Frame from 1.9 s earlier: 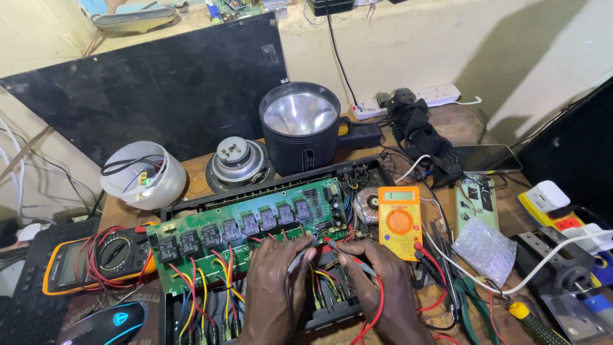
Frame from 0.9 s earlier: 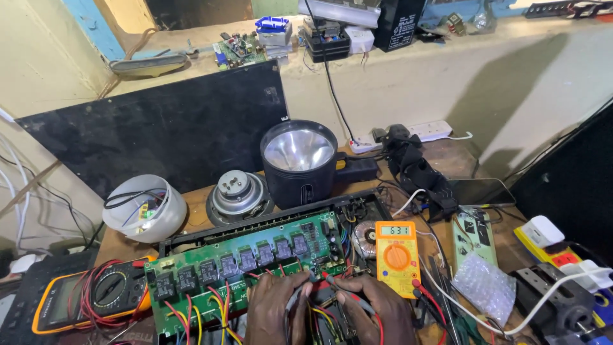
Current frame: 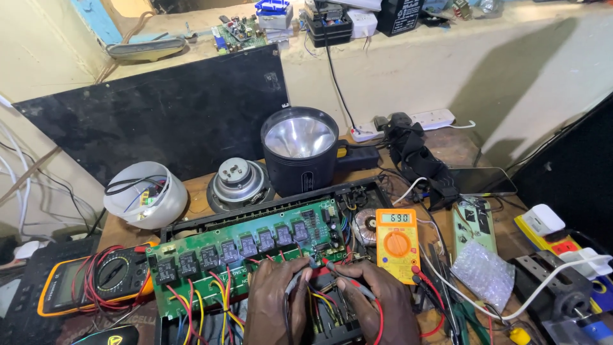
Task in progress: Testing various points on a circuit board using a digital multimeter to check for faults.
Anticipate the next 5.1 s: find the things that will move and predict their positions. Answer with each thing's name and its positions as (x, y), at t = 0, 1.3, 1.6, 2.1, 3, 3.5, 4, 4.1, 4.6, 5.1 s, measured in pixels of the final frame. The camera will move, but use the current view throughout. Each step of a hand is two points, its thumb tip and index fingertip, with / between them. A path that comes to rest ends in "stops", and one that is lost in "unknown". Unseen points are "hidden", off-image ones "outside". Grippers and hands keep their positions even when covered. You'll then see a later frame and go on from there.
grey multimeter probe with red tip and lead: (351, 281) (349, 281) (349, 281) (350, 282) (357, 276) (360, 291) (358, 286) (357, 285) stops

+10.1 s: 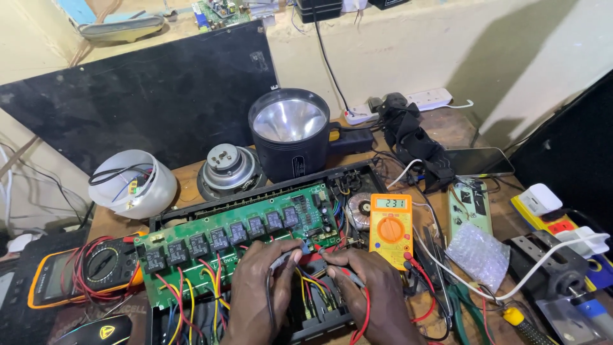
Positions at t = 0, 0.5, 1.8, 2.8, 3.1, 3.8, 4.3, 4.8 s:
grey multimeter probe with red tip and lead: (344, 270) (344, 271) (335, 228) (336, 234) (338, 233) (331, 236) stops
grey multimeter probe with black lead: (284, 259) (284, 259) (284, 259) (278, 248) (270, 233) (267, 230) (271, 231) (272, 205)
left hand: (299, 253)/(303, 243) (300, 252)/(302, 243) (295, 253)/(297, 243) (294, 235)/(295, 217) (284, 222)/(284, 208) (281, 223)/(286, 210) (287, 224)/(289, 214) (286, 202)/(283, 210)
right hand: (329, 267)/(321, 257) (328, 267)/(321, 257) (317, 225)/(316, 212) (321, 230)/(320, 221) (324, 228)/(320, 218) (316, 235)/(314, 220) stops

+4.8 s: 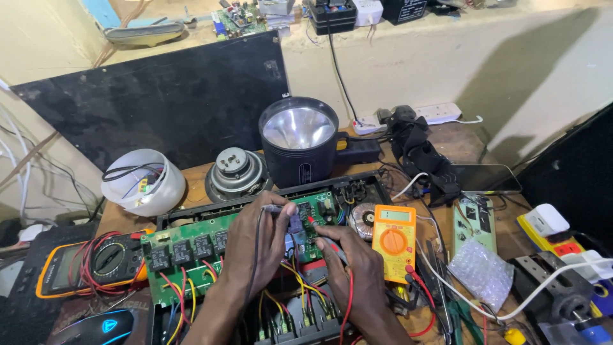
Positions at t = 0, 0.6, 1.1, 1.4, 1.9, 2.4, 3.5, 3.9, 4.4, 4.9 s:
grey multimeter probe with red tip and lead: (330, 243) (330, 246) (321, 241) (320, 240) (318, 238) (337, 222) (317, 240) (315, 240) (315, 240) (313, 235)
left hand: (291, 206)/(288, 214) (290, 203)/(283, 211) (289, 200)/(284, 208) (287, 199)/(282, 207) stops
right hand: (319, 242)/(316, 228) (318, 243)/(312, 230) (324, 248)/(307, 233) (326, 249)/(309, 231) (323, 254)/(305, 236) (342, 241)/(321, 225) (317, 250)/(301, 239) (309, 249)/(301, 239) (309, 249)/(300, 237) (325, 259)/(306, 250)

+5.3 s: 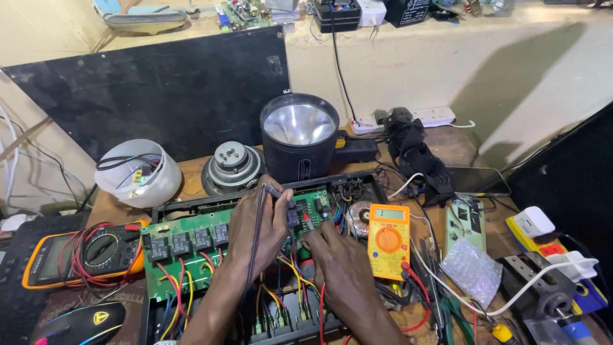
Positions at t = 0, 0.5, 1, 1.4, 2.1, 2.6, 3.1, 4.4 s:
grey multimeter probe with red tip and lead: (312, 230) (311, 229) (312, 228) (314, 229) (314, 229) (316, 229) (317, 231) (371, 241)
grey multimeter probe with black lead: (276, 194) (274, 194) (275, 195) (272, 196) (277, 197) (274, 195) (276, 191) (144, 215)
left hand: (285, 191)/(280, 202) (285, 191)/(279, 205) (284, 191)/(279, 204) (286, 192)/(280, 202) (289, 193)/(283, 205) (290, 192)/(283, 194) (294, 189)/(291, 195) (156, 202)/(197, 208)
right hand: (326, 258)/(305, 244) (330, 267)/(303, 246) (310, 245)/(300, 239) (307, 244)/(302, 244) (310, 243)/(303, 247) (312, 245)/(306, 247) (312, 243)/(305, 247) (343, 228)/(346, 206)

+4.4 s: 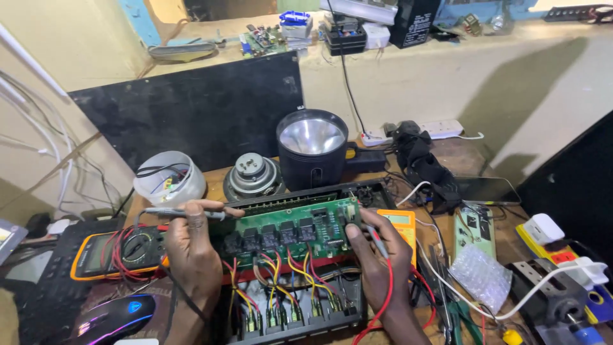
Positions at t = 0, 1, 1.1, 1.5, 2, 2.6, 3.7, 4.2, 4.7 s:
grey multimeter probe with black lead: (182, 213) (323, 259) (321, 253) (320, 244) (320, 242) (321, 238) (312, 246) (303, 242) (309, 240)
left hand: (192, 202)/(224, 208) (342, 271)/(326, 236) (346, 270)/(324, 235) (356, 268)/(322, 232) (352, 263)/(323, 228) (352, 253)/(329, 226) (316, 242)/(313, 226) (314, 229)/(316, 227) (317, 233)/(316, 228)

